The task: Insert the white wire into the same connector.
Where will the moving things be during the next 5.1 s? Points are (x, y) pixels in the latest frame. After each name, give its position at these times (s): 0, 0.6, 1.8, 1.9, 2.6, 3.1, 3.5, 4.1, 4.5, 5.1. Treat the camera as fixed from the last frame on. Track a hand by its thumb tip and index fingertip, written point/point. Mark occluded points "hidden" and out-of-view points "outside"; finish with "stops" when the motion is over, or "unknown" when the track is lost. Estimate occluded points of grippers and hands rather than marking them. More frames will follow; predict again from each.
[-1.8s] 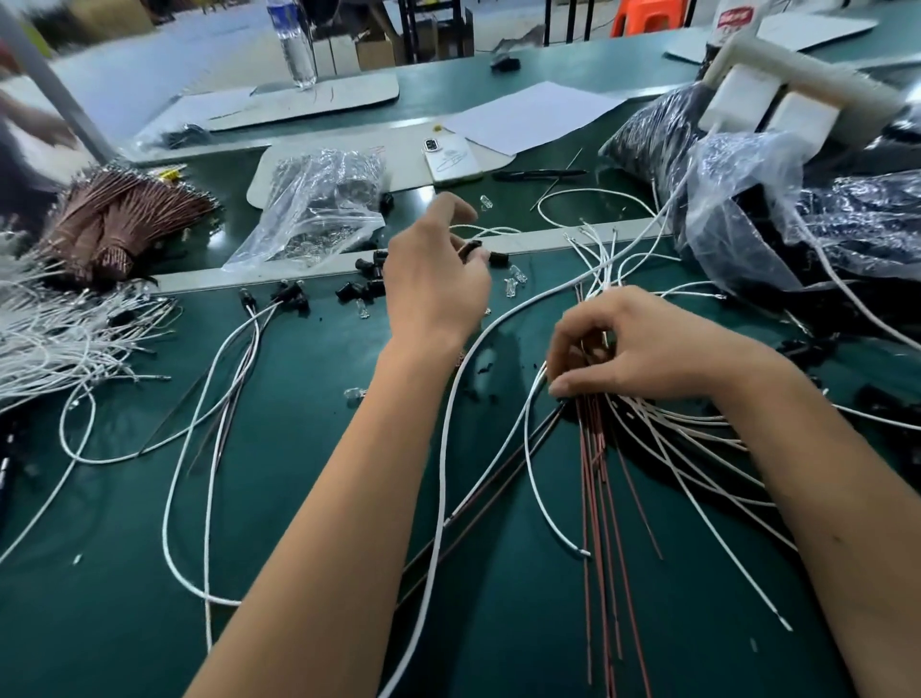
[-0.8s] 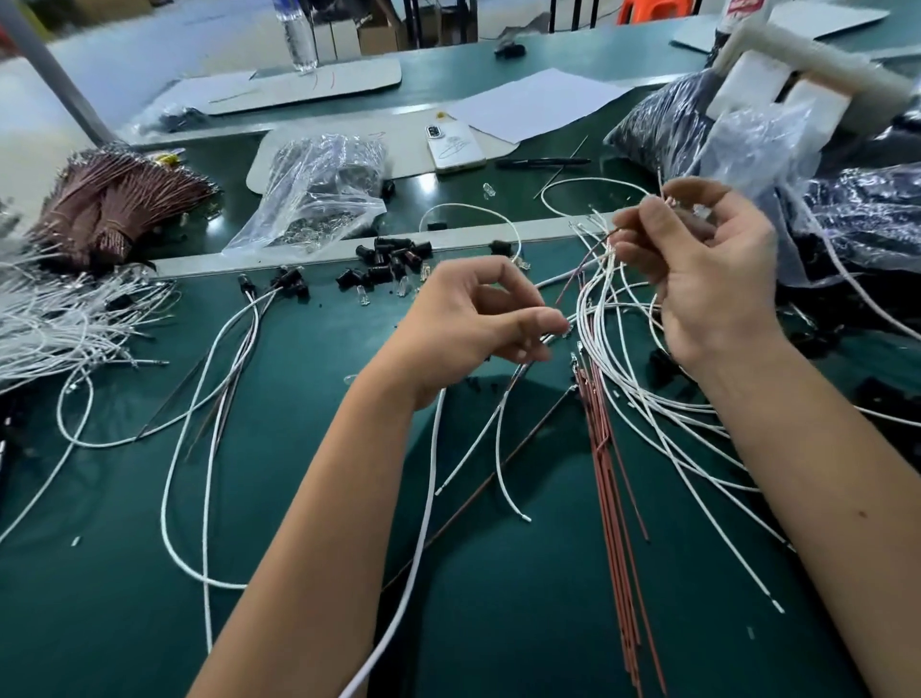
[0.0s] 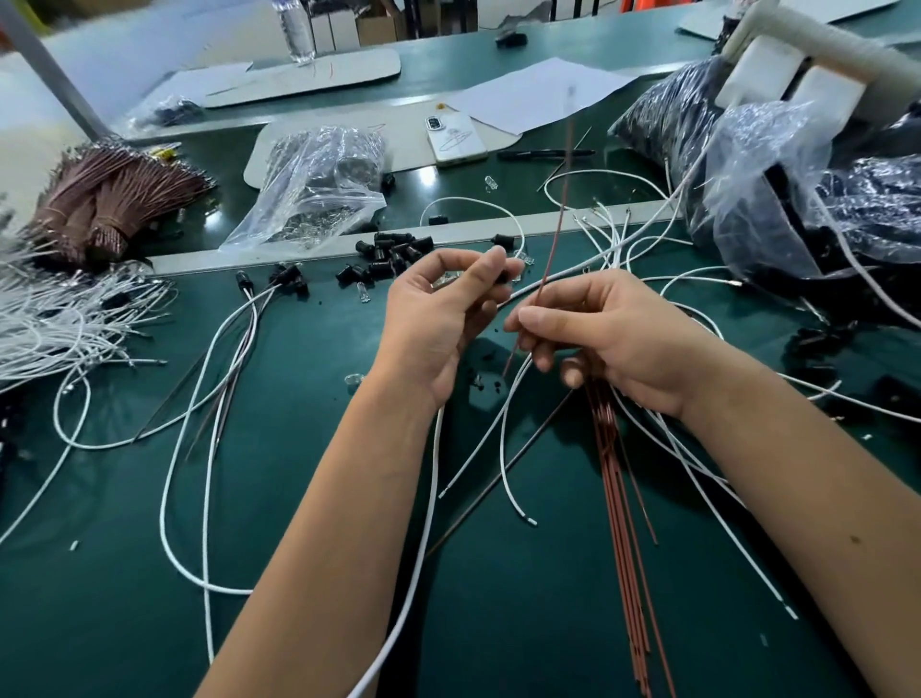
small black connector: (509, 259) (515, 293) (532, 285) (535, 290) (508, 252) (520, 258) (504, 248) (482, 244) (496, 245) (452, 235)
brown wire: (555, 242) (695, 210) (657, 228) (660, 211) (510, 201) (476, 181) (501, 256) (505, 389) (507, 390) (473, 381)
white wire: (518, 377) (518, 377) (518, 377) (518, 377) (518, 377) (518, 377) (518, 377) (518, 377) (518, 377) (512, 418)
left hand: (505, 258)/(494, 271) (528, 319)/(512, 292) (540, 305)/(527, 294) (543, 309)/(527, 293) (523, 271)/(513, 248) (542, 273)/(518, 266) (530, 264)/(506, 262) (502, 254)/(478, 256) (515, 258)/(491, 259) (470, 242)/(453, 246)
right hand: (524, 321)/(512, 331) (570, 248)/(572, 246) (551, 257)/(540, 277) (570, 237)/(539, 266) (518, 280)/(515, 294) (520, 300)/(528, 322) (511, 336)/(526, 356) (500, 392)/(524, 410) (515, 332)/(579, 360) (509, 427)/(511, 416)

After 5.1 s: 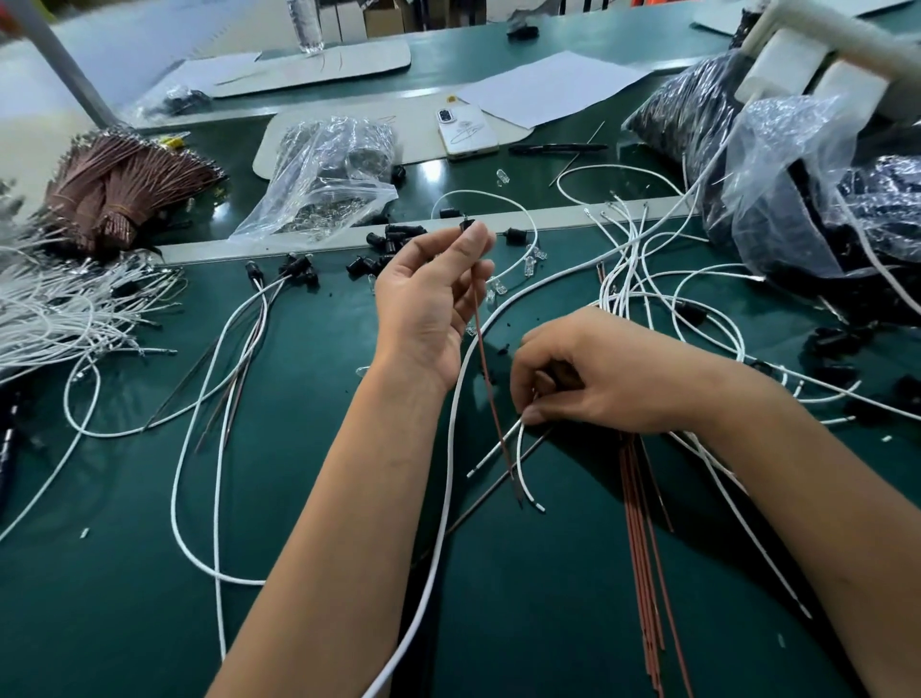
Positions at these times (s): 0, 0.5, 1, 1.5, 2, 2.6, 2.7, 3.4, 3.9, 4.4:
small black connector: (468, 226) (531, 276) (559, 274) (572, 284) (569, 271) (575, 278) (576, 277) (562, 269) (566, 269) (583, 262)
brown wire: (486, 374) (455, 402) (506, 412) (496, 414) (501, 406) (489, 399) (489, 399) (474, 444) (477, 444) (482, 435)
white wire: (530, 412) (627, 316) (585, 230) (630, 205) (615, 216) (608, 227) (609, 226) (610, 221) stops
left hand: (486, 233)/(468, 238) (540, 295)/(520, 284) (573, 293)/(545, 285) (582, 311)/(563, 291) (582, 296)/(559, 283) (583, 301)/(562, 290) (586, 305)/(566, 291) (576, 292)/(555, 279) (569, 297)/(563, 272) (570, 285)/(571, 277)
right hand: (522, 421)/(525, 410) (567, 277)/(570, 275) (589, 235)/(578, 259) (601, 235)/(615, 231) (594, 240)/(607, 239) (589, 267)/(592, 273) (590, 266)/(594, 274) (580, 255)/(593, 262) (587, 254)/(605, 260) (598, 245)/(610, 252)

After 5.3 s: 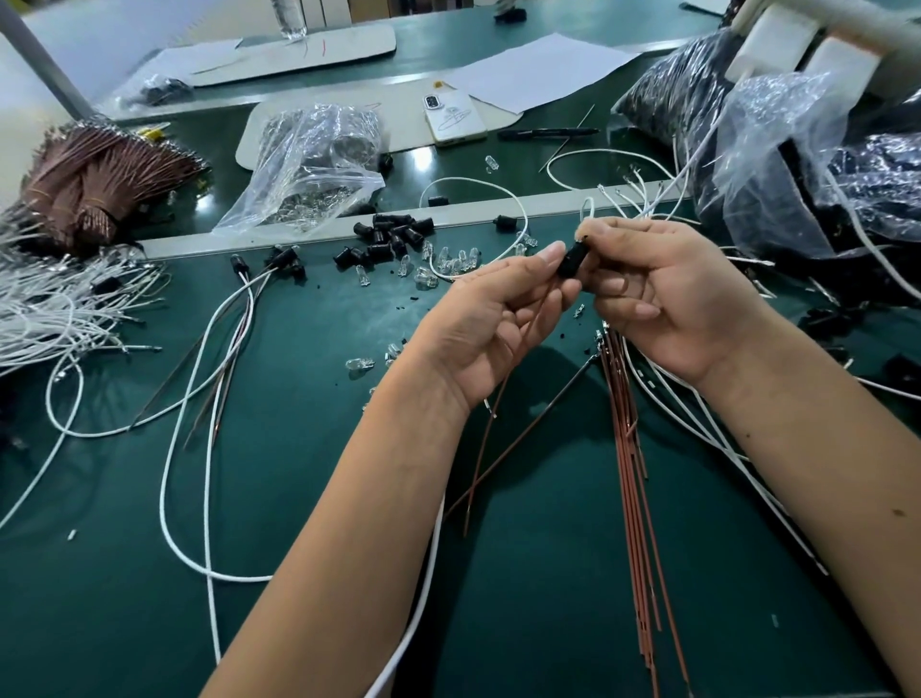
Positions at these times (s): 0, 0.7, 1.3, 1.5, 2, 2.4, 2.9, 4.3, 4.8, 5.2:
small black connector: (573, 259) (568, 260) (566, 256) (569, 253) (566, 250) (559, 252) (564, 258) (518, 218) (534, 213) (487, 197)
brown wire: (501, 391) (502, 393) (503, 394) (508, 387) (497, 382) (497, 390) (489, 395) (475, 391) (514, 381) (544, 390)
white wire: (587, 210) (597, 200) (590, 205) (592, 204) (599, 199) (596, 204) (592, 216) (518, 290) (541, 272) (479, 173)
left hand: (562, 260)/(564, 268) (560, 263)/(557, 265) (554, 258)/(564, 269) (545, 252)/(568, 270) (556, 257)/(572, 259) (551, 259)/(561, 260) (559, 275)/(562, 264) (514, 227)/(515, 220) (532, 227)/(526, 205) (499, 208)/(493, 186)
right hand: (589, 231)/(583, 248) (587, 225)/(591, 239) (578, 234)/(586, 248) (583, 229)/(589, 245) (591, 226)/(587, 239) (574, 229)/(588, 236) (598, 205)/(597, 223) (518, 328)/(530, 333) (518, 333)/(502, 366) (525, 315)/(506, 371)

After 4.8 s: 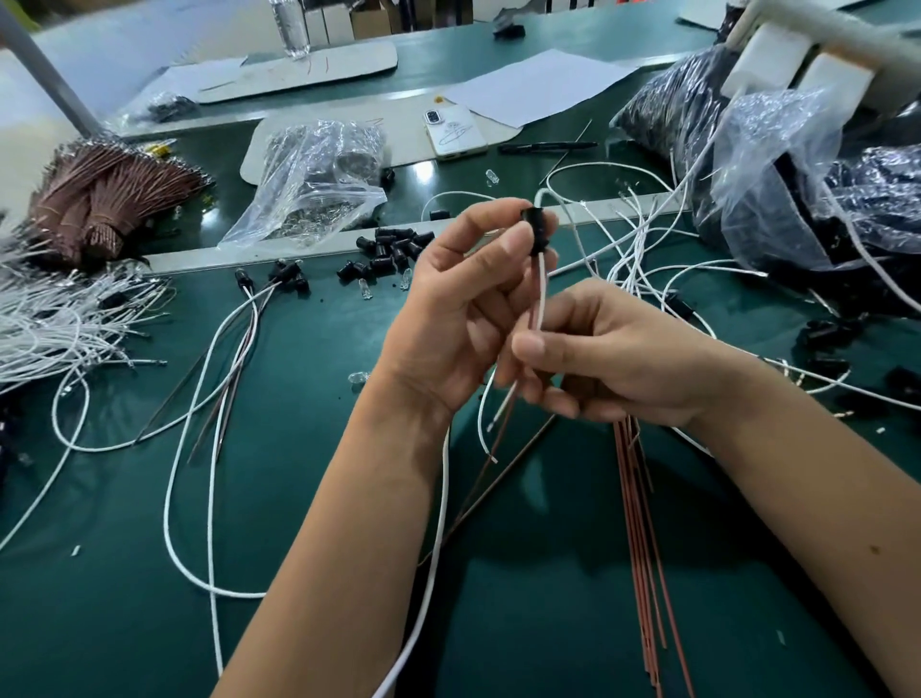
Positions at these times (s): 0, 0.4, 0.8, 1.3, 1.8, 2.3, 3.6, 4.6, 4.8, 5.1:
small black connector: (534, 230) (488, 216) (476, 226) (526, 246) (499, 231) (537, 233) (524, 251) (519, 255) stops
brown wire: (515, 396) (545, 405) (504, 373) (510, 392) (510, 385) (507, 389) (531, 381) (509, 382) stops
white wire: (541, 288) (479, 193) (486, 250) (535, 290) (527, 356) (521, 396) (541, 453) (495, 461) (494, 465) (490, 468)
left hand: (531, 244)/(526, 222) (499, 227)/(493, 204) (478, 230)/(465, 224) (527, 254)/(509, 246) (501, 240)/(486, 237) (534, 261)/(511, 248) (523, 264)/(514, 245) (511, 240)/(512, 243) stops
right hand: (519, 349)/(503, 381) (526, 332)/(507, 387) (527, 398)/(541, 445) (529, 296)/(522, 328) (515, 361)/(520, 391) (536, 285)/(534, 304) (533, 290)/(538, 304) (527, 290)/(527, 305) (527, 295)/(531, 307) (521, 299)/(527, 309)

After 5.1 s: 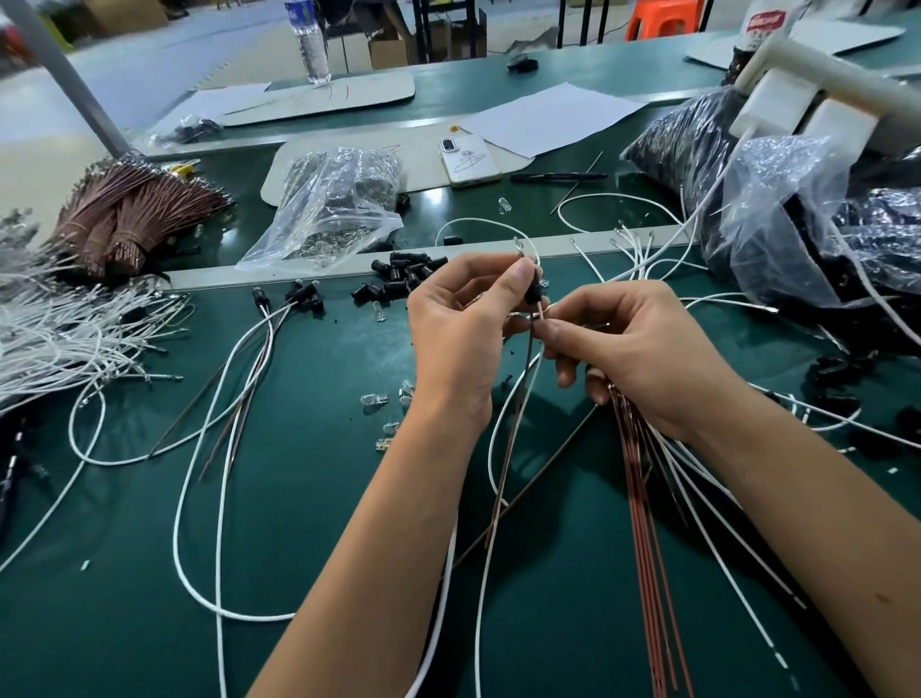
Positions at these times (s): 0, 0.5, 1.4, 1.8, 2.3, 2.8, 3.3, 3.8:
brown wire: (520, 410) (528, 403) (541, 401) (601, 388) (594, 392) (576, 397) (557, 422) (537, 420)
white wire: (499, 496) (489, 501) (500, 501) (531, 501) (607, 501) (580, 505) (568, 505) (569, 503)
right hand: (534, 329)/(540, 339) (549, 323)/(552, 332) (555, 313)/(542, 327) (571, 303)/(558, 318) (556, 301)/(565, 319) (545, 315)/(556, 322) (548, 335)/(555, 336) (554, 318)/(539, 324)

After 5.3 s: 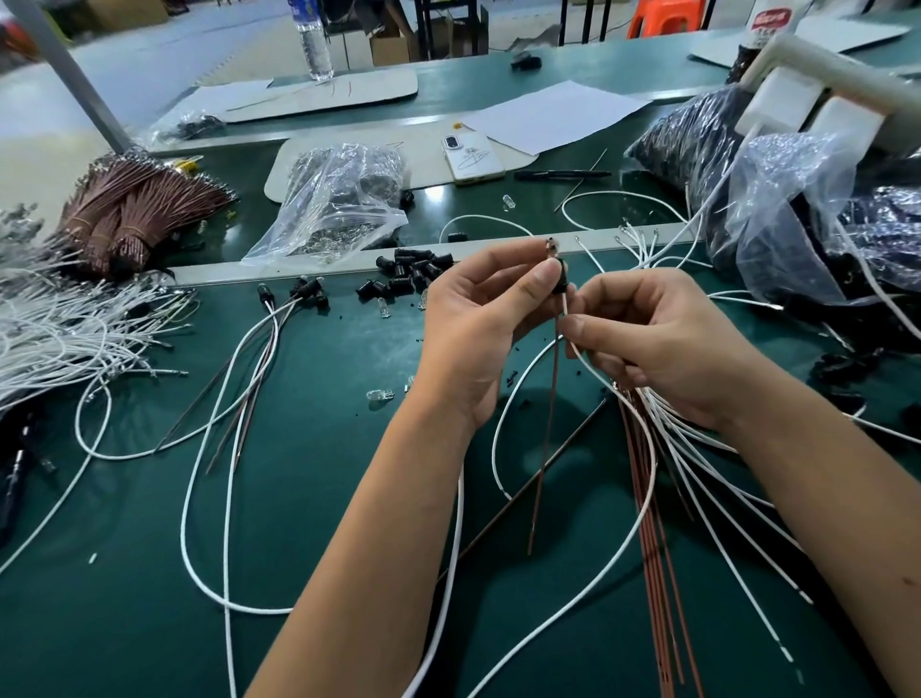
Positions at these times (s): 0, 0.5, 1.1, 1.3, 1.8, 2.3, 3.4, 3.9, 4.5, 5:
small black connector: (558, 276) (537, 284) (432, 270) (443, 270) (543, 302) (555, 308) (553, 299) (551, 295) (560, 273) (550, 272)
brown wire: (551, 410) (616, 414) (505, 372) (471, 388) (549, 437) (546, 440) (599, 418) (584, 421) stops
white wire: (648, 496) (659, 485) (652, 353) (650, 399) (718, 449) (733, 461) (735, 455) (724, 475) (607, 510) (606, 510)
left hand: (550, 279)/(550, 260) (529, 261)/(527, 268) (429, 254)/(425, 265) (444, 257)/(445, 267) (547, 276)/(548, 288) (552, 301)/(552, 293) (552, 291)/(546, 280) (547, 291)/(542, 278) stops
right hand: (561, 328)/(566, 333) (550, 327)/(548, 346) (608, 361)/(607, 448) (618, 492)/(589, 504) (562, 321)/(547, 330) (556, 329)/(556, 345) (559, 315)/(558, 327) (555, 319)/(556, 335) (551, 319)/(558, 329) (561, 306)/(559, 319)

